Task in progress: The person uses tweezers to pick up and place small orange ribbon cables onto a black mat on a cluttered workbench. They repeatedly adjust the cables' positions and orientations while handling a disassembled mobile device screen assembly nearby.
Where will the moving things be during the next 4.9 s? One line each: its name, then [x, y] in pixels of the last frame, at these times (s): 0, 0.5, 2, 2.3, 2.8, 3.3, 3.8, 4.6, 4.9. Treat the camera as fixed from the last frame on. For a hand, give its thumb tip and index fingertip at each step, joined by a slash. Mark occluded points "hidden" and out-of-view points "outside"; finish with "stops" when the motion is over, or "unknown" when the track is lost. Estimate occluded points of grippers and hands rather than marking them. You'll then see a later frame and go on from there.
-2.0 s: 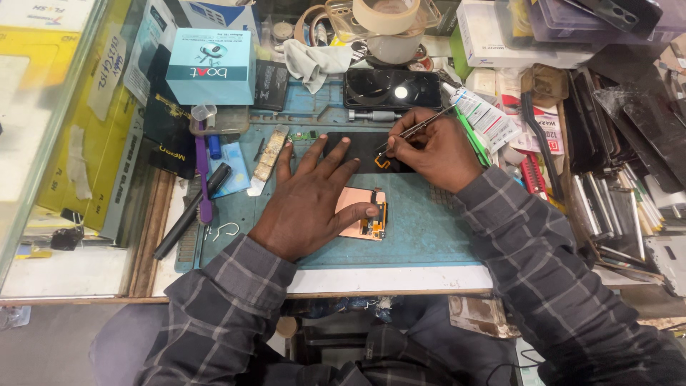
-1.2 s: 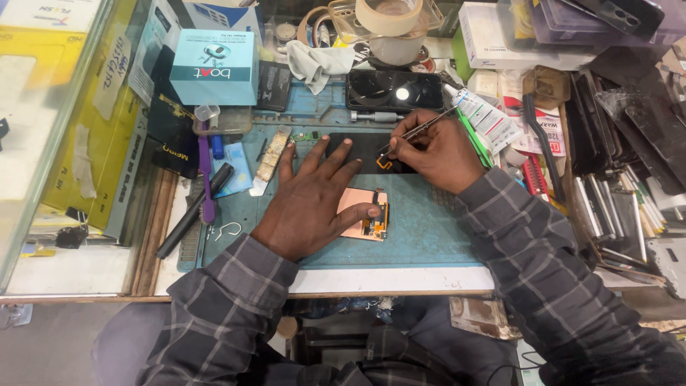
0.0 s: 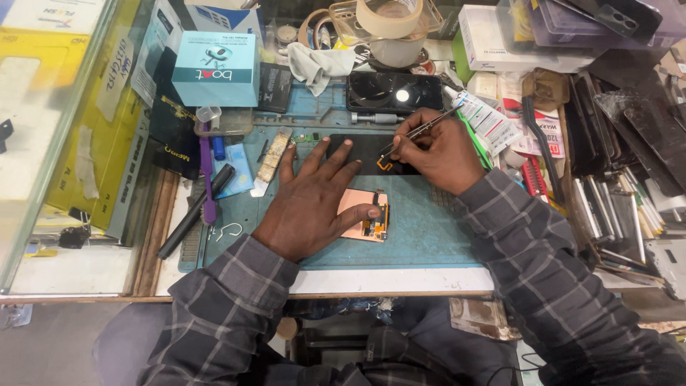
metal tweezers: [423, 129] [427, 127] [425, 128] [425, 128] [425, 128] [425, 128] [431, 126] [445, 137] [481, 120]
right hand: [395, 140]/[401, 140] [400, 136]/[407, 137] [397, 138]/[403, 140] [397, 139]/[404, 139] [397, 138]/[404, 139] [398, 139]/[404, 139] [409, 131]/[413, 131] [426, 151]/[444, 168] [455, 126]/[441, 141]

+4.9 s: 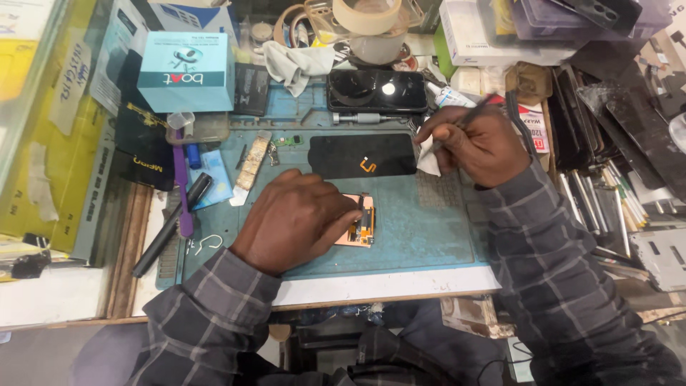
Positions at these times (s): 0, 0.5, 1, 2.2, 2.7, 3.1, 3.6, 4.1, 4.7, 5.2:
metal tweezers: [463, 121] [449, 113] [458, 181] [435, 185] [430, 186] [397, 191] [381, 184] [390, 160] [429, 119] [457, 124]
copper-backed phone screen assembly: [347, 219] [350, 219] [349, 219] [349, 219] [349, 219] [345, 220] [342, 219] [323, 221] stops
left hand: [355, 218]/[346, 212] [357, 219]/[345, 217] [354, 220]/[339, 222] [354, 220]/[339, 221] [354, 220]/[339, 221] [354, 220]/[352, 201] [347, 202]/[333, 200] [253, 164]/[265, 127] [336, 248]/[331, 195] [335, 250]/[331, 201]
right hand: [438, 128]/[424, 143] [456, 120]/[453, 105] [447, 192]/[429, 176] [434, 198]/[419, 185] [433, 193]/[421, 183] [405, 195]/[394, 187] [390, 190]/[377, 179] [394, 168]/[389, 153] [428, 129]/[440, 106] [454, 134]/[457, 104]

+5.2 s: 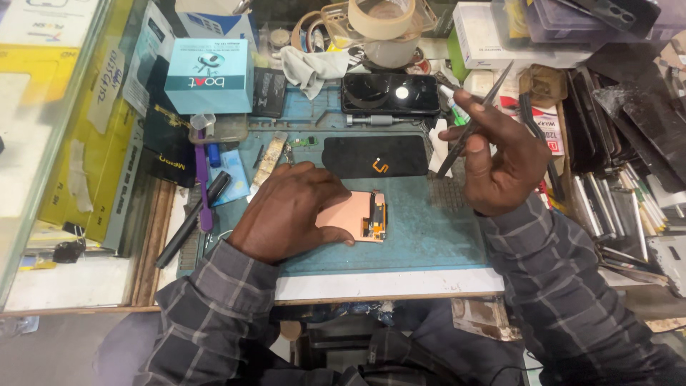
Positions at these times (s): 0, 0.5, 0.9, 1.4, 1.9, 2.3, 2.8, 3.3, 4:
metal tweezers: [472, 123] [470, 170] [445, 177] [423, 192] [417, 185] [423, 180] [397, 182] stops
left hand: [348, 246]/[345, 198] [352, 226]/[341, 207] [359, 255]/[359, 197] [354, 251]/[357, 198] [354, 250]/[352, 202] [353, 228]/[347, 198] [347, 214]/[339, 199] [347, 218]/[339, 201] [352, 241]/[347, 209]
right hand: [469, 133]/[473, 103] [428, 166]/[436, 159] [411, 177]/[412, 167] [397, 197]/[398, 189] [397, 187]/[393, 179] [396, 185]/[390, 179] [377, 203]/[371, 187] [384, 199]/[380, 189] [389, 197]/[383, 190]

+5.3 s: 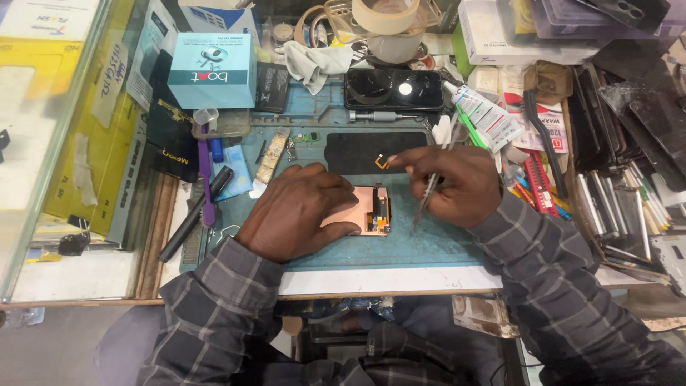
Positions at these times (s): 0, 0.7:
metal tweezers: [435, 177] [442, 158]
right hand: [412, 172]/[420, 172] [408, 160]/[413, 149]

